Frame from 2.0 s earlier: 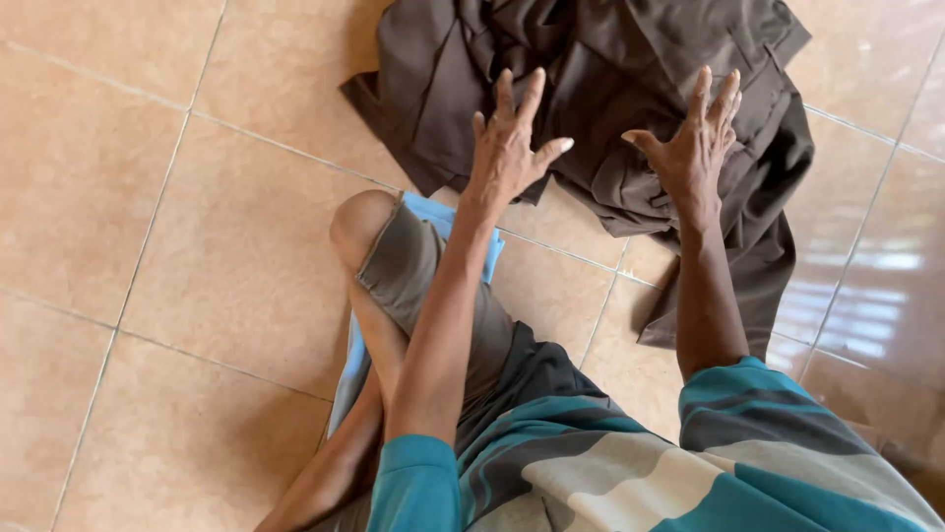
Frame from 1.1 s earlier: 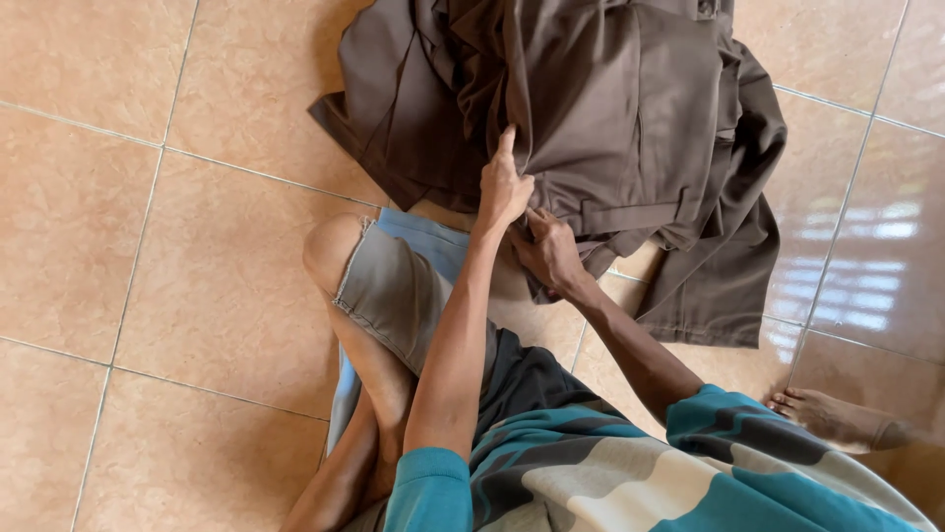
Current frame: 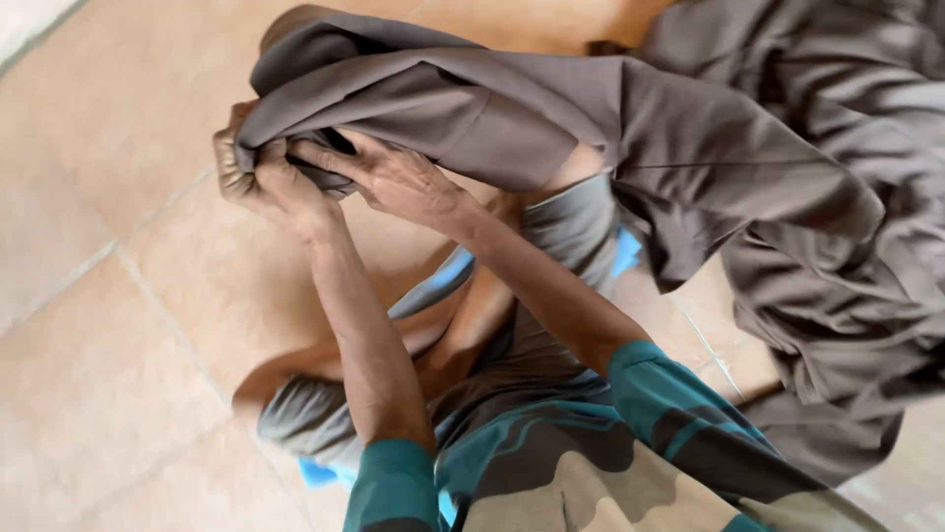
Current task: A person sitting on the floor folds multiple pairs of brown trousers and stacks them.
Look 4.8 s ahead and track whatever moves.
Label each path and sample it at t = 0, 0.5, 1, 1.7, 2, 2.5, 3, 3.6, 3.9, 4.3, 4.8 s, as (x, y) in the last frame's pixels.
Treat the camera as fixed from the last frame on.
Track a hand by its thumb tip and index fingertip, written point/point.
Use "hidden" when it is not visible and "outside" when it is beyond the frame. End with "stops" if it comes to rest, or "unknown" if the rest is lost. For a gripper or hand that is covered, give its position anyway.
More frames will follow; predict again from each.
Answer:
brown trousers: (517, 126) (428, 167) (413, 172) (360, 170) (396, 175) (366, 186) (366, 197) (361, 207) (352, 205) (373, 215) (372, 213)
left hand: (278, 140)/(269, 132) (360, 233)/(325, 244) (418, 198)/(398, 202) (424, 187)/(434, 158) (383, 242)/(318, 232) (270, 262)/(245, 232) (328, 278)/(319, 272) (301, 257)/(274, 255) (357, 258)/(350, 261) (362, 230)/(320, 216) (403, 252)/(363, 234)
right hand: (369, 179)/(301, 150) (442, 167)/(442, 169) (472, 154)/(472, 135) (406, 314)/(412, 311) (433, 205)/(434, 181) (433, 205)/(436, 200) (472, 150)/(465, 142) (479, 181)/(476, 163) (439, 167)/(444, 176) (419, 146)/(427, 178) (401, 169)/(411, 157)

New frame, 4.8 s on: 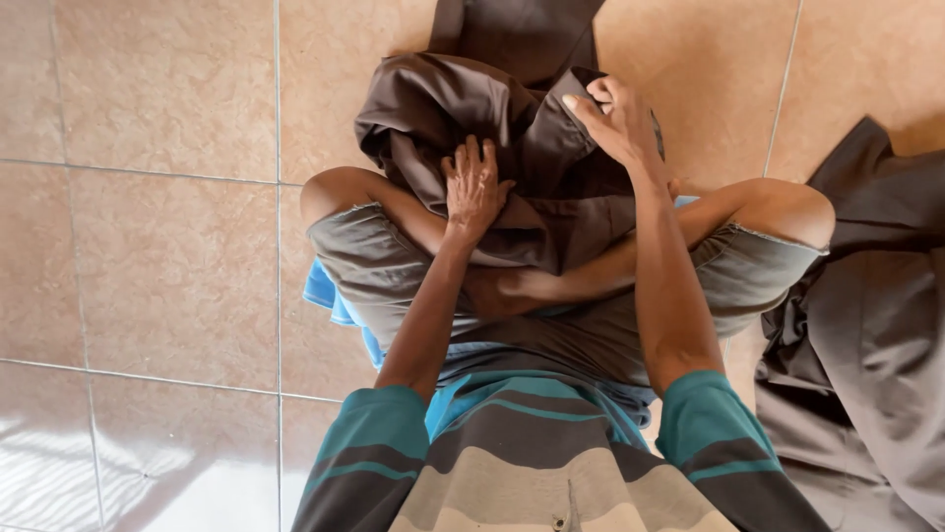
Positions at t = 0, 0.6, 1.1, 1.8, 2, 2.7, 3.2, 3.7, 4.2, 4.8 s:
brown trousers: (509, 126) (514, 89) (513, 107) (507, 133) (512, 128) (508, 114) (504, 121) (518, 107) (495, 109) (501, 132)
left hand: (508, 182)/(486, 141) (513, 140)/(492, 130) (535, 215)/(508, 137) (536, 243)/(545, 208) (546, 228)/(550, 205) (397, 134)/(413, 139) (435, 83)/(428, 59) (537, 128)/(539, 91) (545, 157)/(546, 127) (550, 185)/(574, 169)
right hand: (574, 104)/(590, 96) (621, 112)/(624, 88) (557, 207)/(558, 176) (572, 226)/(584, 194) (564, 208)/(566, 192) (648, 82)/(684, 49) (659, 104)/(683, 116) (577, 175)/(577, 154) (602, 171)/(626, 131) (608, 169)/(616, 151)

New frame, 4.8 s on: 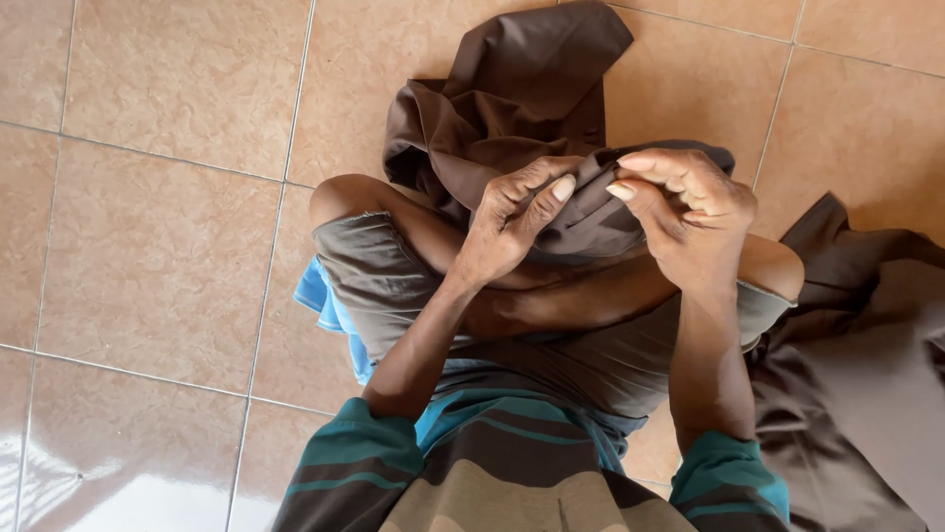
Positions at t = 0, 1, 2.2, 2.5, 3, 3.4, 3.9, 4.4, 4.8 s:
brown trousers: (532, 133) (537, 124) (534, 114) (528, 111) (519, 118) (521, 119) (521, 100) (525, 100) (517, 78)
left hand: (572, 185)/(594, 173) (692, 195)/(691, 152) (337, 102)/(330, 103) (336, 97)/(320, 96) (318, 93)/(309, 92) (308, 89)/(310, 93) (299, 104)/(300, 112) (558, 173)/(539, 117) (439, 62)/(448, 20)
right hand: (623, 179)/(632, 162) (426, 178)/(420, 148) (679, 201)/(693, 194) (597, 150)/(604, 112) (607, 178)/(600, 141) (582, 186)/(572, 181) (604, 145)/(596, 144) (594, 140)/(585, 133) (586, 131)/(585, 119)

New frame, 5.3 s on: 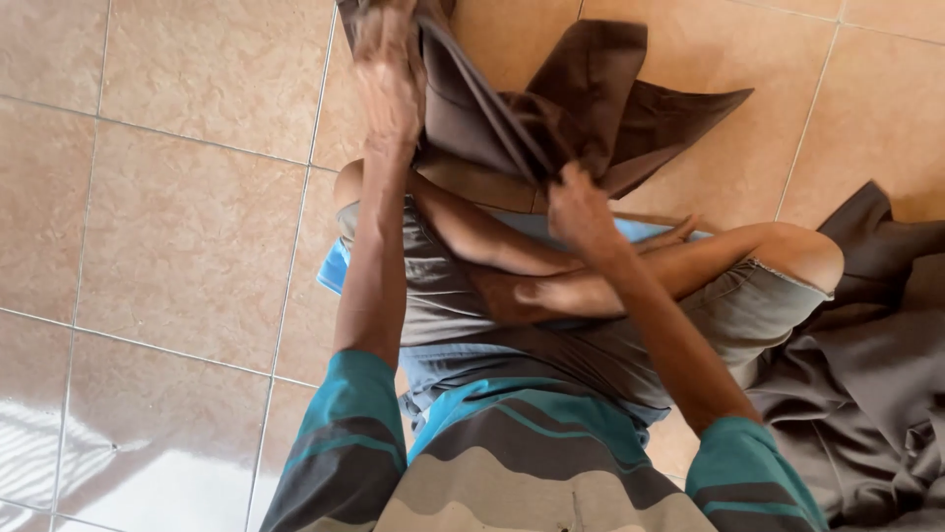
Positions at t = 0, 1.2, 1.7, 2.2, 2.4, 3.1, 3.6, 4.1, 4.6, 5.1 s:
brown trousers: (509, 103) (515, 108) (516, 118) (518, 125) (518, 146) (527, 143) (515, 116) (507, 109) (484, 129) (511, 26)
left hand: (408, 21)/outside (386, 117)/(391, 98) (381, 118)/(384, 97) (370, 119)/(372, 97) (363, 112)/(365, 85) (362, 112)/(359, 91) (366, 114)/(361, 93) (366, 113)/(365, 90) (343, 49)/(339, 35) outside
right hand: (558, 203)/(561, 202) (621, 119)/(634, 75) (635, 122)/(657, 99) (672, 65)/(668, 33) (609, 209)/(613, 207) (437, 154)/(432, 137) (523, 140)/(512, 127) (591, 142)/(591, 149) (628, 199)/(620, 185) (873, 82)/(854, 77)

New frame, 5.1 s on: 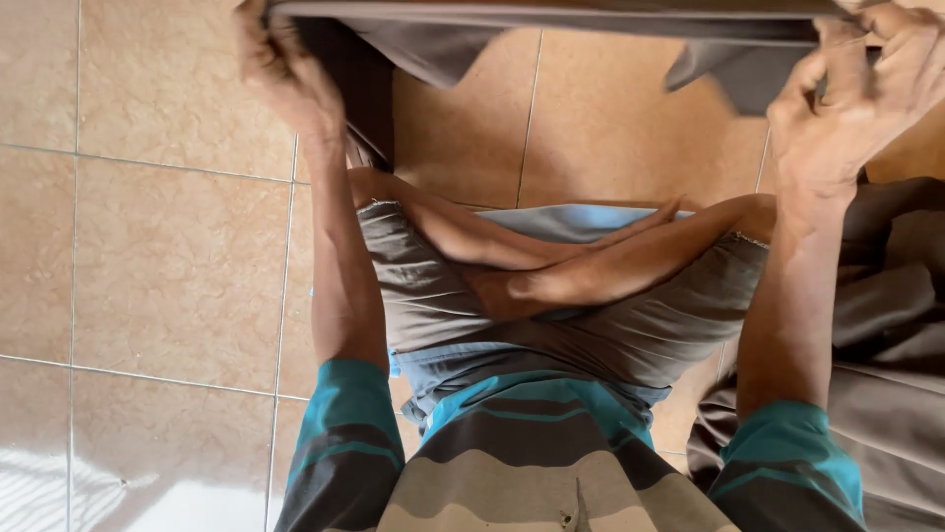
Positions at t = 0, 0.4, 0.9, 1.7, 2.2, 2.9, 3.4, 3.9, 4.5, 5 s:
brown trousers: (472, 30) (522, 93) (495, 90) (487, 97) (486, 95) (486, 94) (483, 88) (478, 99) (490, 90) (450, 91)
left hand: (282, 9)/outside (330, 171)/(334, 170) (433, 155)/(428, 120) (437, 150)/(433, 112) (434, 126)/(424, 95) (453, 154)/(455, 115) (480, 162)/(477, 119) (484, 161)/(477, 116) (494, 169)/(490, 127) (493, 169)/(489, 128)
right hand: (834, 48)/(814, 45) (624, 193)/(629, 198) (606, 174)/(609, 170) (665, 124)/(676, 139) (654, 140)/(671, 150) (673, 125)/(713, 111) (687, 117)/(704, 111) (674, 124)/(680, 128) (689, 122)/(690, 123) (579, 106)/(587, 96)

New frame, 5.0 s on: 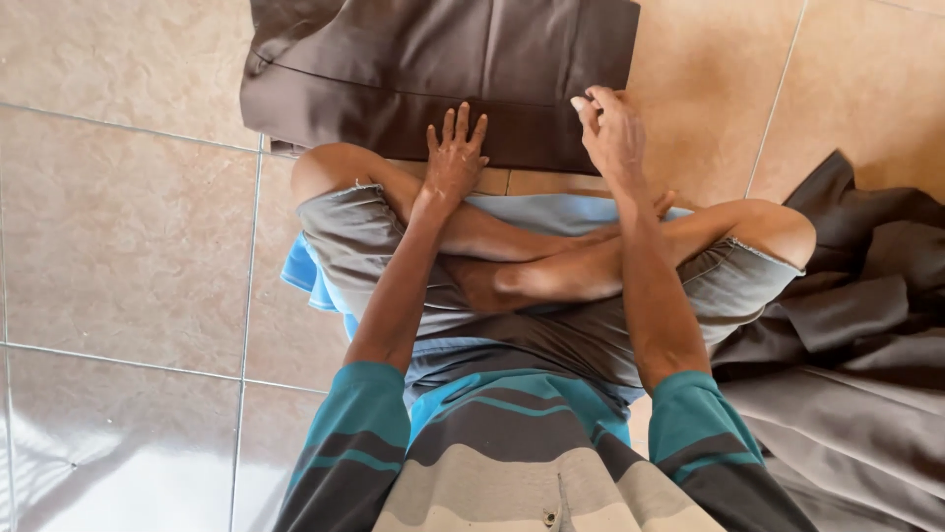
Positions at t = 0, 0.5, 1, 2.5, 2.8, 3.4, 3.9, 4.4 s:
brown trousers: (443, 74) (440, 76) (486, 80) (447, 76) (495, 73) (531, 65) (495, 52) (495, 60)
left hand: (482, 159)/(481, 116) (487, 163)/(486, 119) (486, 145)/(486, 122) (441, 105)/(428, 108) (453, 117)/(448, 116) (520, 109)/(511, 100) (513, 91)/(504, 88) (511, 96)/(501, 86)
right hand: (580, 103)/(589, 93) (616, 108)/(632, 108) (621, 129)/(662, 112) (607, 98)/(620, 99) (674, 119)/(717, 99) (561, 144)/(585, 113) (599, 115)/(615, 102) (653, 116)/(684, 107)

